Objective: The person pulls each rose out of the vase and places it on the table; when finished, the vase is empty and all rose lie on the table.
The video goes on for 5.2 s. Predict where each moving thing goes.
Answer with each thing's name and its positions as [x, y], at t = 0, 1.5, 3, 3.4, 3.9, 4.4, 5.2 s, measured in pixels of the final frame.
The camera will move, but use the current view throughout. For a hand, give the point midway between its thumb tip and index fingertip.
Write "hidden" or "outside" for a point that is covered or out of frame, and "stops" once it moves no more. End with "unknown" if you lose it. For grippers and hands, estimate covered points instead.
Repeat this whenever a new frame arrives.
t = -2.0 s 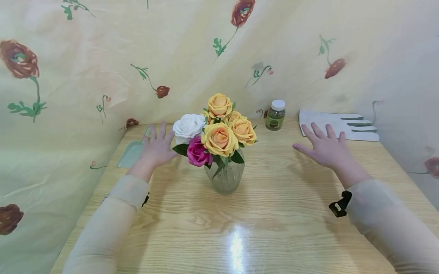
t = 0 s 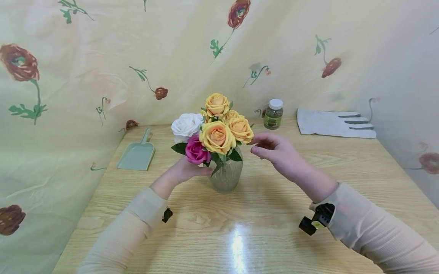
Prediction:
yellow rose: [241, 129] [242, 128] [287, 96] [314, 93] [342, 95] [357, 103] [364, 121]
right hand: [258, 145] [242, 138] [279, 114] [302, 110] [325, 108] [339, 113] [351, 132]

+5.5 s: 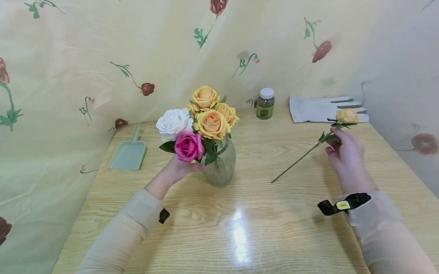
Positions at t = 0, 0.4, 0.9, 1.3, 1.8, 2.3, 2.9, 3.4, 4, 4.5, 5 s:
yellow rose: [347, 117] [342, 125] [324, 126] [314, 126] [314, 130] [323, 130] stops

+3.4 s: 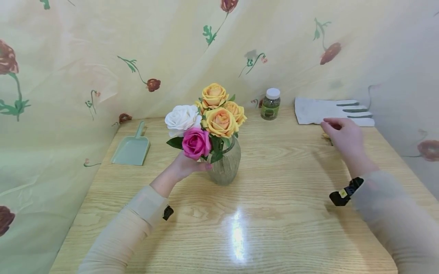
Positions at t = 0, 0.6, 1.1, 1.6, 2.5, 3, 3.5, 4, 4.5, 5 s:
yellow rose: [221, 123] [221, 123] [221, 123] [221, 123] [221, 123] [222, 118] [240, 113] [264, 101] [294, 89] [328, 80]
right hand: [330, 121] [282, 126] [262, 134] [247, 142] [232, 142] [230, 141] [238, 132] [257, 126] [274, 115] [301, 106]

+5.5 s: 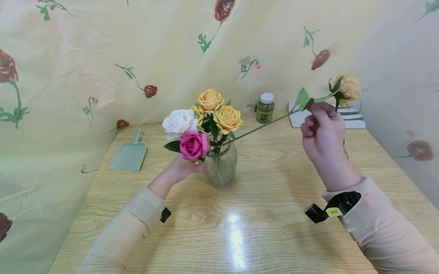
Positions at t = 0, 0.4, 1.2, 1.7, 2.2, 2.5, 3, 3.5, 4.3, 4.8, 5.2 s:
yellow rose: [347, 89] [364, 92] [346, 101] [326, 115] [315, 127] [312, 133] [315, 134] [313, 135] stops
right hand: [321, 105] [337, 107] [342, 120] [337, 133] [330, 143] [328, 147] [333, 148] [332, 146] [305, 126] [283, 127] [263, 130]

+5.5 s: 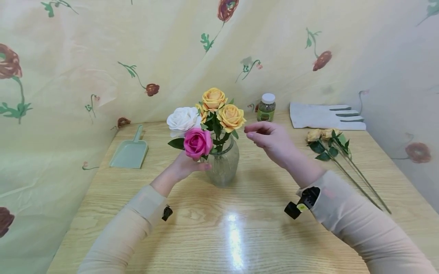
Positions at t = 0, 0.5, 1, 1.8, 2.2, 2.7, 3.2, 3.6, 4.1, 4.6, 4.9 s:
yellow rose: [231, 118] [231, 118] [230, 117] [246, 105] [272, 92] [320, 79] [368, 80] [359, 91] [334, 107] [317, 118] [309, 124]
right hand: [254, 132] [244, 136] [235, 130] [248, 116] [268, 111] [309, 96] [350, 97] [351, 109] [338, 122] [326, 129] [322, 135]

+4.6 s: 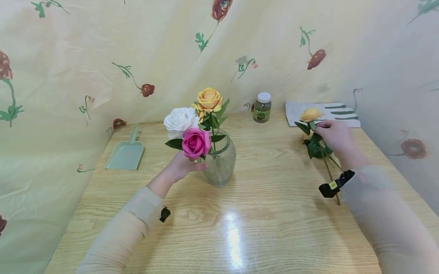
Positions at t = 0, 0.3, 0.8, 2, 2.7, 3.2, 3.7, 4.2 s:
yellow rose: [311, 116] [304, 122] [301, 133] [298, 138] stops
right hand: [322, 127] [317, 133] [317, 141] [317, 134] [287, 119] [260, 120] [234, 123] [224, 123]

